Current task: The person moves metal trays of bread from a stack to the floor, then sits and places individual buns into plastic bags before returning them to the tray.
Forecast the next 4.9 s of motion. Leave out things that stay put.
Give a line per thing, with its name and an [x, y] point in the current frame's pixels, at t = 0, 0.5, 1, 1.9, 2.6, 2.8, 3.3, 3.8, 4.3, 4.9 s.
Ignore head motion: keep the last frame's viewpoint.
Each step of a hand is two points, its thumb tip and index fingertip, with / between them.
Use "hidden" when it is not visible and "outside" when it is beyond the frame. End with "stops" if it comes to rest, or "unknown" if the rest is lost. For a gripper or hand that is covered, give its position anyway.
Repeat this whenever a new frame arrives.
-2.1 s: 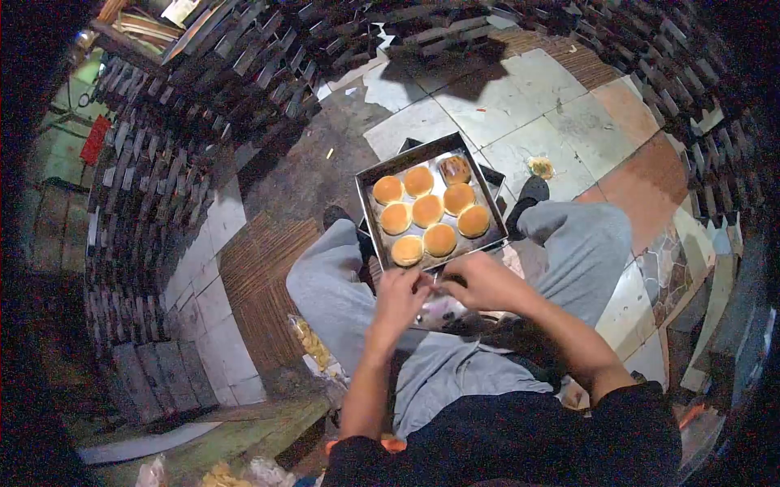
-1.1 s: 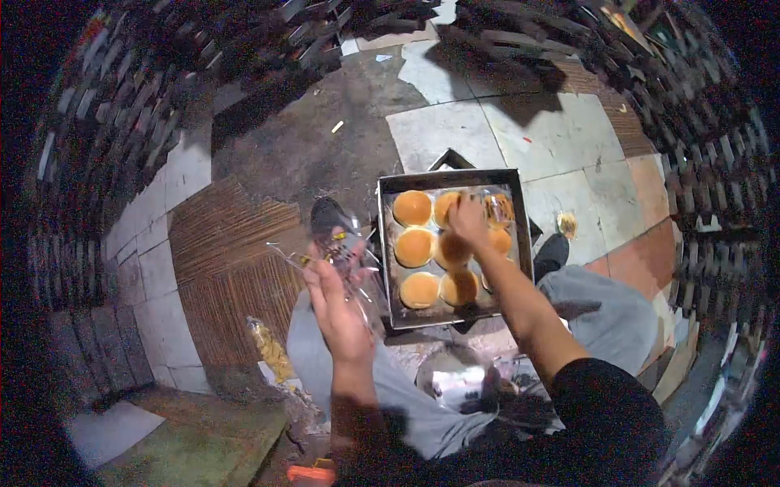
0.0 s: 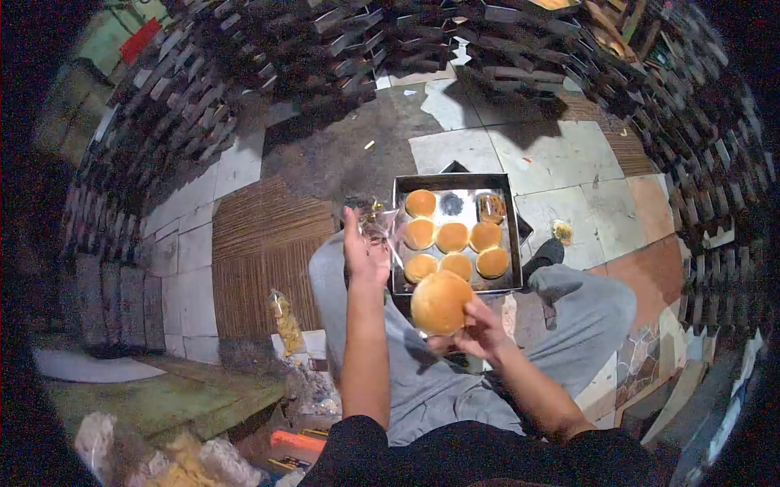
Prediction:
round golden bun: [441, 303] [409, 258] [438, 234] [352, 264] [395, 300] [416, 329] [388, 305] [370, 307] [449, 267] [455, 207]
clear printed plastic bag: [375, 226] [394, 239] [441, 235] [359, 266] [398, 299] [417, 327] [390, 304] [371, 307] [449, 268] [455, 207]
left hand: [344, 210]/[366, 206] [372, 240]/[396, 229] [403, 233]/[431, 224] [317, 275]/[343, 249] [354, 308]/[349, 308] [363, 297]/[358, 301] [351, 314]/[344, 318] [346, 325]/[344, 329] [437, 288]/[426, 259] [448, 330]/[440, 326]
right hand: [476, 299]/[447, 278] [423, 291]/[412, 261] [436, 290]/[438, 254] [404, 333]/[402, 322] [428, 287]/[429, 284] [433, 275]/[433, 278] [423, 286]/[427, 287] [398, 293]/[399, 302] [452, 244]/[453, 245] [453, 344]/[457, 339]

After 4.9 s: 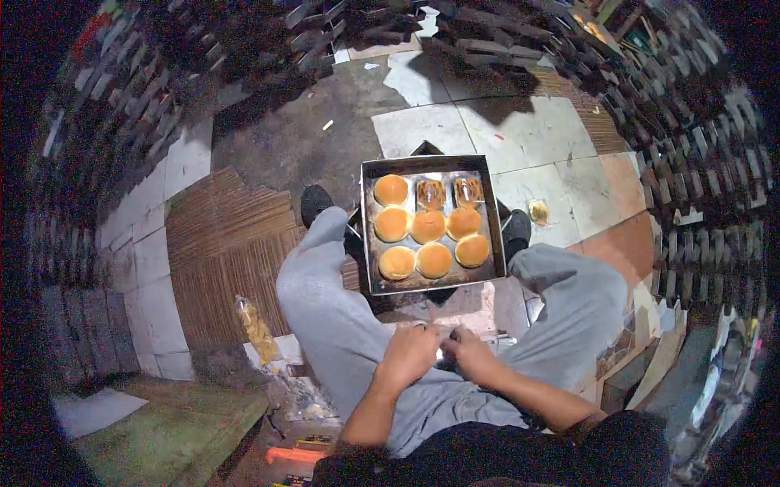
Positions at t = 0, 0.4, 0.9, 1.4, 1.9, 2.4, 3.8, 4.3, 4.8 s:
round golden bun: [390, 190] [390, 190] [390, 190] [390, 190] [390, 193] [452, 196] [387, 246] [366, 337] [370, 330]
clear printed plastic bag: hidden [444, 337] [451, 338] [415, 282] [290, 240] [309, 234] [388, 253] [369, 335] [370, 326]
left hand: [443, 340]/[432, 334] [456, 348]/[441, 332] [437, 326]/[449, 309] [424, 272]/[416, 242] [271, 234]/[284, 214] [281, 239]/[296, 210] [350, 273]/[377, 238] [346, 367]/[361, 342] [332, 351]/[327, 351]
right hand: [447, 350]/[451, 345] [471, 350]/[465, 342] [476, 370]/[470, 323] [414, 327]/[416, 267] [374, 185]/[381, 171] [472, 184]/[460, 182] [423, 333]/[422, 320] [419, 348]/[414, 335] [413, 321]/[410, 314]

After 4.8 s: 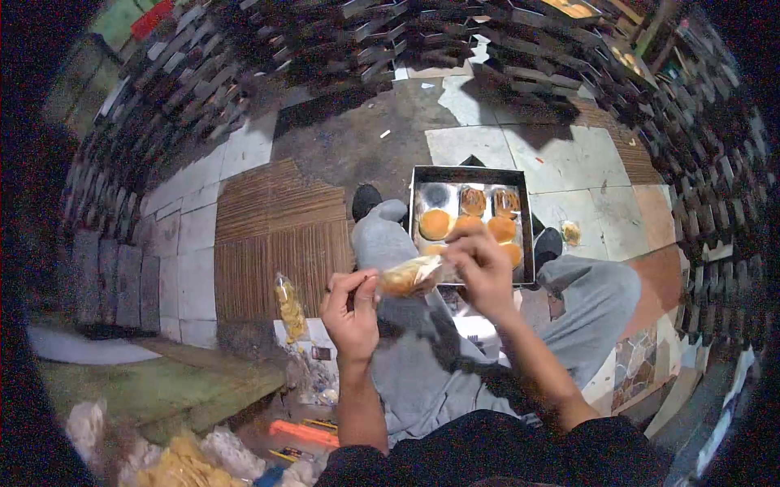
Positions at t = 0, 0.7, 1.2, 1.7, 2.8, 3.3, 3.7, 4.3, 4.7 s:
round golden bun: [409, 278] [390, 303] [450, 239] [437, 196] stops
round golden bun: [433, 253] [433, 253] [433, 253] [433, 253] hidden [431, 252] [462, 269] [430, 239] [435, 227]
clear printed plastic bag: [409, 278] [389, 303] [450, 240] [437, 196] stops
clear printed plastic bag: hidden hidden hidden hidden [460, 267] [366, 199] [377, 198] [414, 212] [437, 231]
left hand: [376, 279]/[372, 280] [384, 319]/[374, 321] [455, 279]/[446, 252] [463, 316]/[458, 311] [478, 232]/[457, 210] [342, 173]/[349, 172] [356, 175]/[367, 173] [392, 210]/[419, 198] [398, 219]/[426, 203]
right hand: [448, 261]/[447, 255] [417, 285]/[415, 296] [462, 217]/[455, 226] [468, 331]/[469, 326] [451, 295]/[454, 245] [422, 256]/[418, 242] [465, 271]/[465, 266] [451, 281]/[445, 251] [449, 297]/[449, 294]

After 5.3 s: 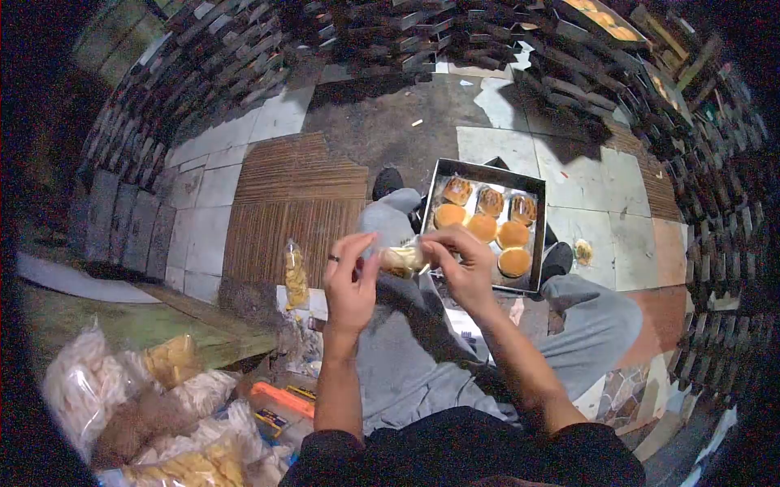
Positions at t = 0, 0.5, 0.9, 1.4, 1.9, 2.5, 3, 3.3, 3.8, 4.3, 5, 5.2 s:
round golden bun: [402, 258] [426, 276] [393, 268] [457, 249] [444, 244] stops
round golden bun: [479, 257] [479, 257] [479, 257] [479, 257] [479, 257] [479, 257] [479, 257] [474, 258] [474, 261] [441, 233] [457, 217] [453, 214]
clear printed plastic bag: [402, 258] [426, 276] [393, 268] [457, 249] [444, 244] stops
clear printed plastic bag: hidden hidden hidden hidden hidden [485, 306] [437, 214] [381, 179] [409, 178] [420, 196] [458, 222] [453, 222]
left hand: [375, 255]/[368, 240] [386, 235]/[375, 238] [371, 279]/[369, 283] [477, 273]/[472, 261] [467, 298]/[459, 290] [488, 288]/[498, 274] [452, 186]/[441, 189] [370, 152]/[391, 154] [394, 154]/[415, 153] [404, 190]/[441, 191] [429, 208]/[459, 202] [427, 213]/[456, 201]
right hand: [431, 252]/[430, 246] [452, 233]/[452, 230] [425, 257]/[421, 269] [470, 247]/[476, 246] [466, 322]/[463, 307] [516, 317]/[518, 288] [448, 257]/[456, 229] [480, 245]/[490, 243] [479, 259]/[484, 251] [447, 269]/[443, 233] [455, 266]/[454, 245] [471, 274]/[469, 270]

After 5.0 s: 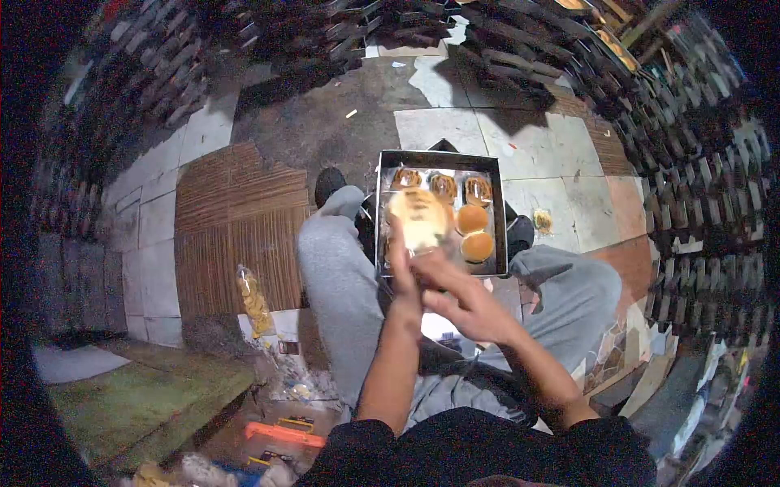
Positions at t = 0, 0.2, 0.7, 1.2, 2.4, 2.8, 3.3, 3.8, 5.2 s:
round golden bun: [418, 220] [417, 221] [389, 289] [384, 281] [442, 251] [435, 250] stops
round golden bun: [477, 246] [477, 246] [477, 246] [477, 246] [477, 246] [477, 246] [477, 246] [477, 246] [473, 266]
round golden bun: [472, 219] [472, 219] [472, 219] [472, 219] [472, 219] [472, 219] [472, 219] [472, 219] [481, 244]
clear printed plastic bag: [418, 224] [419, 229] [388, 290] [384, 280] [442, 251] [435, 250] stops
clear printed plastic bag: hidden hidden hidden hidden hidden hidden [473, 313] [472, 266] [384, 220]
left hand: [389, 221]/[419, 206] [389, 230]/[419, 208] [362, 309]/[396, 289] [348, 293]/[343, 287] [433, 294]/[427, 272] [440, 314]/[430, 311] [462, 314]/[458, 304] [484, 257]/[462, 224] [369, 203]/[372, 200]
right hand: [434, 288]/[427, 263] [453, 293]/[448, 286] [433, 302]/[427, 289] [427, 279]/[425, 271] [455, 247]/[455, 249] [443, 335]/[442, 323] [493, 316]/[489, 304] [454, 312]/[475, 256] [495, 249]/[489, 253]

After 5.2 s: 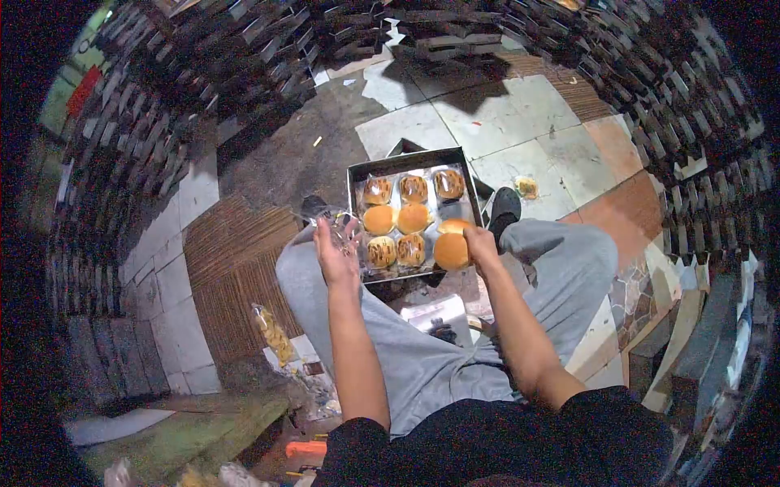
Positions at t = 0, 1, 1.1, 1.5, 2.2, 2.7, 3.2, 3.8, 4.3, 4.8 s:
round golden bun: [451, 251] [314, 260] [315, 255] [326, 237] [335, 244] [319, 306] [284, 310] [313, 298] [436, 227] [429, 196]
clear printed plastic bag: [338, 231] [294, 230] [285, 233] [296, 223] [337, 252] [317, 317] [272, 312] [311, 299] [436, 227] [429, 196]
left hand: [317, 221]/[326, 217] [281, 236]/[312, 213] [285, 242]/[313, 217] [305, 239]/[337, 206] [310, 256]/[341, 220] [297, 314]/[331, 291] [290, 307]/[285, 304] [302, 318]/[304, 325] [412, 279]/[399, 255] [423, 306]/[417, 301]
right hand: [467, 228]/[464, 234] [357, 284]/[330, 261] [356, 283]/[325, 261] [375, 267]/[344, 241] [406, 355]/[404, 345] [366, 299]/[359, 283] [347, 281]/[347, 278] [358, 274]/[363, 286] [442, 219]/[444, 222] [437, 323]/[430, 312]

